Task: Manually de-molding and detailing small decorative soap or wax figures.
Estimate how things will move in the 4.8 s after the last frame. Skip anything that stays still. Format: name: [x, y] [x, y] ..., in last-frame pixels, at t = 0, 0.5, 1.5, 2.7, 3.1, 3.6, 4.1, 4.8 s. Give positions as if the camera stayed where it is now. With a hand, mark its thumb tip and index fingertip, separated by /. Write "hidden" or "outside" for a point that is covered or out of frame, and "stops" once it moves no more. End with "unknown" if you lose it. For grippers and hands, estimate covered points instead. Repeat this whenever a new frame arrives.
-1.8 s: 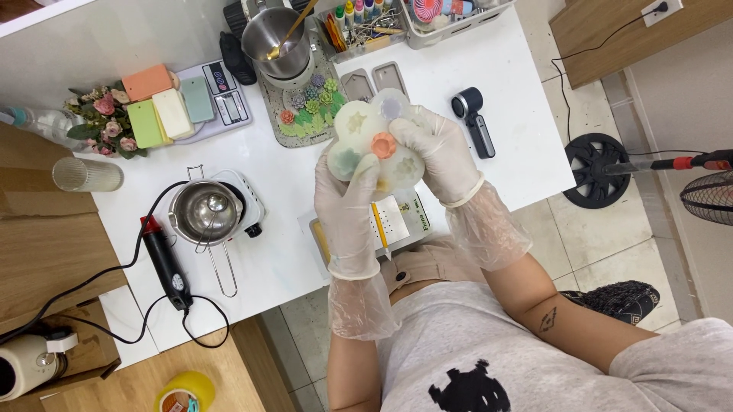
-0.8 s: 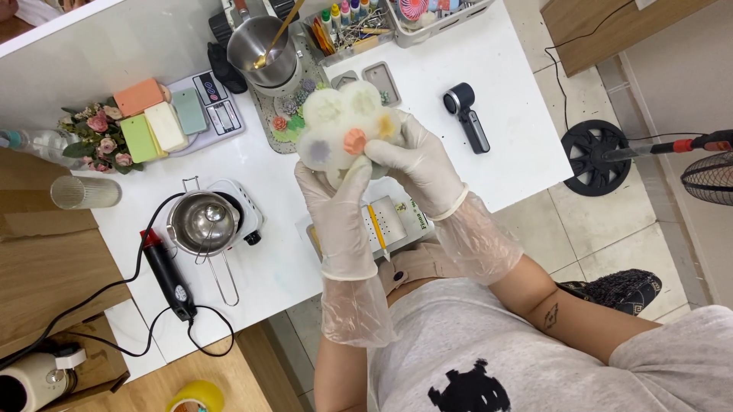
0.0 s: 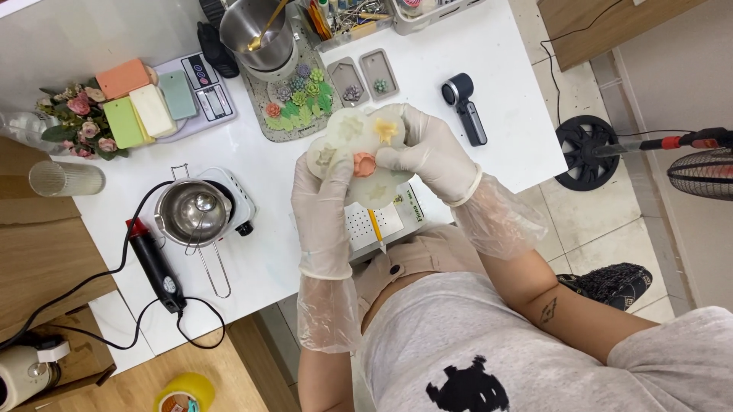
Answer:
translucent flower-shaped silicone mold: [362, 154] [364, 159] [364, 162] [329, 149] [313, 168] [295, 177] [282, 187] [280, 191]
orange wax flower: [364, 164] [367, 170] [368, 173] [346, 171] [324, 195] [291, 198] [280, 154] [267, 100]
left hand: [346, 160]/[337, 146] [351, 161]/[338, 142] [347, 163]/[340, 144] [316, 164]/[308, 151] [305, 184]/[298, 175] [288, 188]/[284, 182] [272, 194]/[268, 188] [270, 198]/[267, 192]
right hand: [381, 156]/[371, 125] [383, 160]/[372, 128] [383, 162]/[375, 134] [349, 189]/[348, 146] [329, 208]/[321, 173] [302, 209]/[288, 176] [289, 173]/[282, 149] [270, 116]/[276, 93]

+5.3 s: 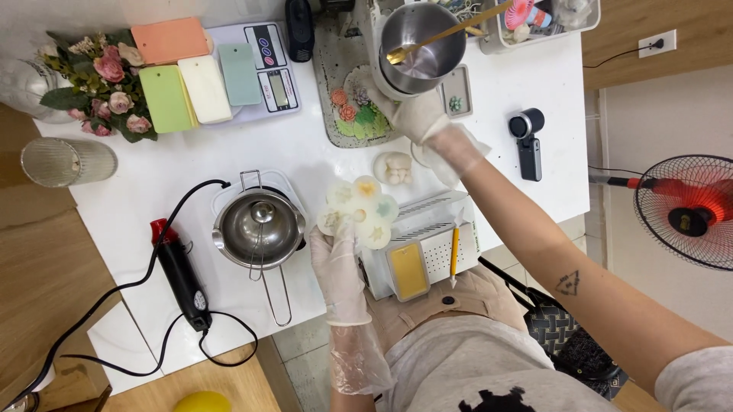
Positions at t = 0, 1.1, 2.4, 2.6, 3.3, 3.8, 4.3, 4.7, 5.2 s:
translucent flower-shaped silicone mold: [359, 213] [440, 212] [593, 271] [592, 281] [562, 208] [578, 212] [569, 217] [565, 220] [554, 208]
green wax succulent: hidden hidden [570, 247] [562, 269] [531, 229] [544, 241] [538, 247] [540, 252] [529, 240]
yellow-handled craft knife: [454, 252] [456, 251] [479, 258] stops
left hand: [348, 222]/[337, 212] [427, 236]/[409, 214] [582, 331]/[522, 260] [583, 260]/[551, 240] [530, 226]/[525, 208] [565, 228]/[529, 211] [552, 231]/[524, 202] [557, 239]/[528, 201] [516, 225]/[496, 189]
right hand: [368, 93]/[367, 80] [454, 249]/[462, 228] [647, 221]/[589, 209] [646, 234]/[578, 212] [568, 214]/[536, 173] [578, 228]/[577, 164] [577, 227]/[553, 170] [583, 227]/[542, 176] [562, 221]/[635, 124]

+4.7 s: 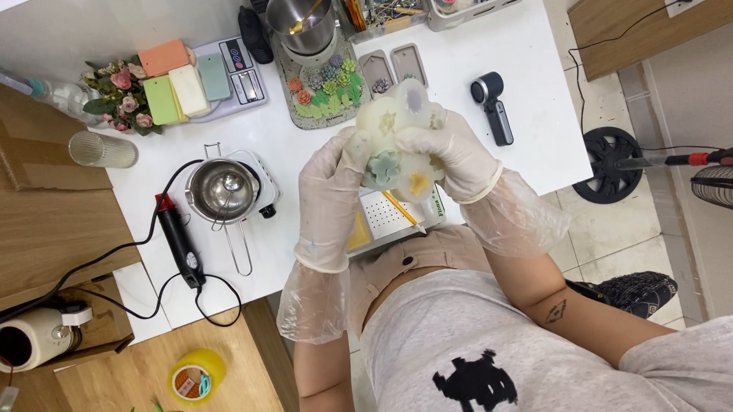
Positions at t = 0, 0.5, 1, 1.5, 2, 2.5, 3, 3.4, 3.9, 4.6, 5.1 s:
translucent flower-shaped silicone mold: [397, 138] [393, 132] [370, 121] [366, 125] [369, 121] [373, 128] [326, 154] [317, 165] [324, 165] [332, 157] [378, 138]
green wax succulent: [384, 167] [379, 159] [379, 148] [382, 149] [368, 148] [426, 137] [456, 69] [418, 72] [415, 75] [412, 83] [412, 83]
left hand: [362, 141]/[371, 128] [359, 145]/[361, 128] [356, 142]/[361, 135] [361, 144]/[361, 136] [347, 140]/[362, 145] [346, 146]/[357, 151] [288, 172]/[301, 159] [279, 187]/[286, 172] [288, 184]/[295, 170] [296, 177]/[307, 168] [354, 165]/[360, 169]
right hand: [405, 139]/[391, 112] [390, 137]/[428, 52] [374, 168]/[381, 128] [377, 156]/[383, 130] [386, 160]/[388, 132] [424, 159]/[424, 122] [452, 83]/[453, 64] [415, 80]/[418, 66] [413, 91]/[417, 72] [415, 95]/[414, 68] [405, 113]/[386, 91]

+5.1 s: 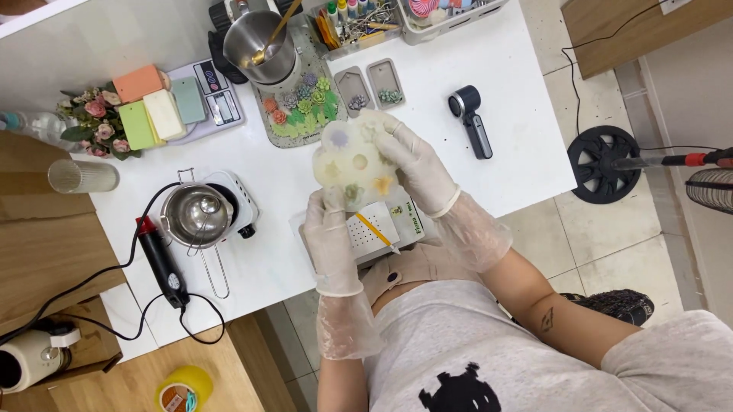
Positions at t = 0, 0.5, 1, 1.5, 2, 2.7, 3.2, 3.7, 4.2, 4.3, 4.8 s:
translucent flower-shaped silicone mold: [359, 161] [339, 197] [310, 185] [304, 187] [298, 184] [284, 219] [288, 196] [294, 186] [301, 184] stops
yellow-handled craft knife: [374, 231] [374, 231] [372, 226] [411, 172] [378, 204] [378, 169] [387, 218] [385, 244] [382, 231] [382, 229] [386, 193]
left hand: [336, 189]/[344, 190] [330, 213]/[329, 170] [327, 217]/[302, 174] [323, 209]/[295, 177] [311, 203]/[285, 171] [291, 235]/[273, 204] [298, 218]/[281, 183] [309, 208]/[284, 179] [315, 204]/[292, 177] [314, 204]/[291, 175] [311, 200]/[300, 176]
right hand: [382, 139]/[364, 115] [409, 113]/[364, 111] [372, 223]/[381, 215] [413, 170]/[415, 161] [398, 188]/[385, 186] [402, 172]/[373, 162] [377, 208]/[365, 208] [363, 227]/[355, 218] [359, 211]/[356, 206] [355, 213]/[357, 208] [363, 189]/[354, 194]

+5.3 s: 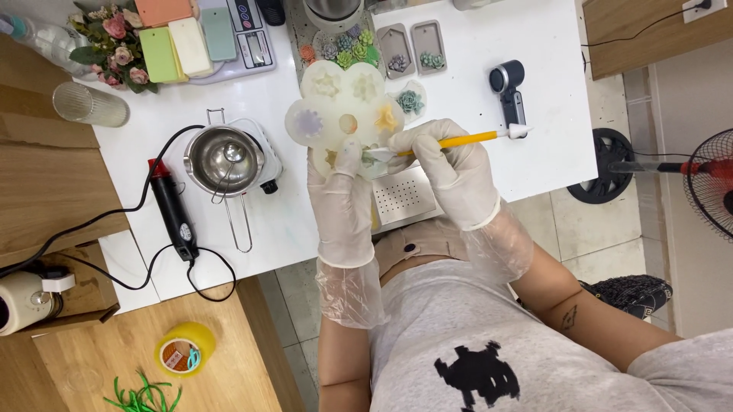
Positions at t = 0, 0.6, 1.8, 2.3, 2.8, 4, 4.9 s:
translucent flower-shaped silicone mold: [346, 121] [363, 114] [336, 136] [334, 140] [334, 142] [334, 146] [336, 125]
yellow-handled craft knife: [452, 142] [453, 123] [461, 66] [454, 72] [457, 75] [464, 77] [484, 72]
left hand: [350, 144]/[334, 110] [366, 136]/[357, 104] [339, 150]/[325, 119] [336, 156]/[328, 128] [336, 157]/[328, 128] [338, 161]/[329, 133] [342, 143]/[327, 109]
right hand: [420, 140]/[407, 143] [426, 123]/[412, 137] [453, 56]/[438, 61] [438, 68]/[429, 59] [444, 69]/[434, 59] [443, 74]/[438, 67] [464, 69]/[448, 61]

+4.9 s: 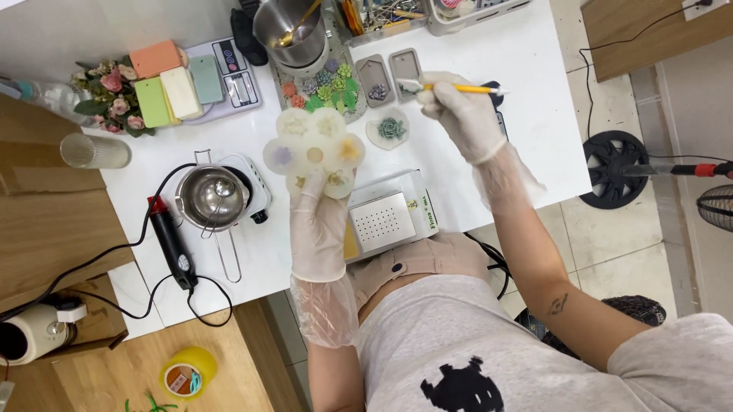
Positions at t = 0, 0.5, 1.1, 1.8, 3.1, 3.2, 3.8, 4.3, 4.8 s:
translucent flower-shaped silicone mold: [314, 154] [335, 149] [342, 144] [346, 150] [350, 141] [354, 143] [350, 141] [358, 136] [341, 148]
yellow-handled craft knife: [458, 88] [453, 193] [457, 187] [457, 135] [446, 180] [446, 152] [476, 150] [428, 203] [478, 81]
left hand: [318, 171]/[305, 139] [358, 187]/[324, 141] [369, 189]/[331, 137] [364, 202]/[334, 145] [377, 186]/[344, 145] [378, 191]/[347, 143] [373, 196]/[349, 142] [377, 197]/[350, 141] [366, 200]/[336, 144]
right hand: [439, 87]/[423, 81] [407, 193]/[399, 189] [408, 184]/[401, 180] [417, 147]/[411, 164] [406, 168]/[404, 171] [406, 156]/[402, 169] [440, 152]/[425, 166] [381, 196]/[387, 181] [445, 67]/[458, 52]

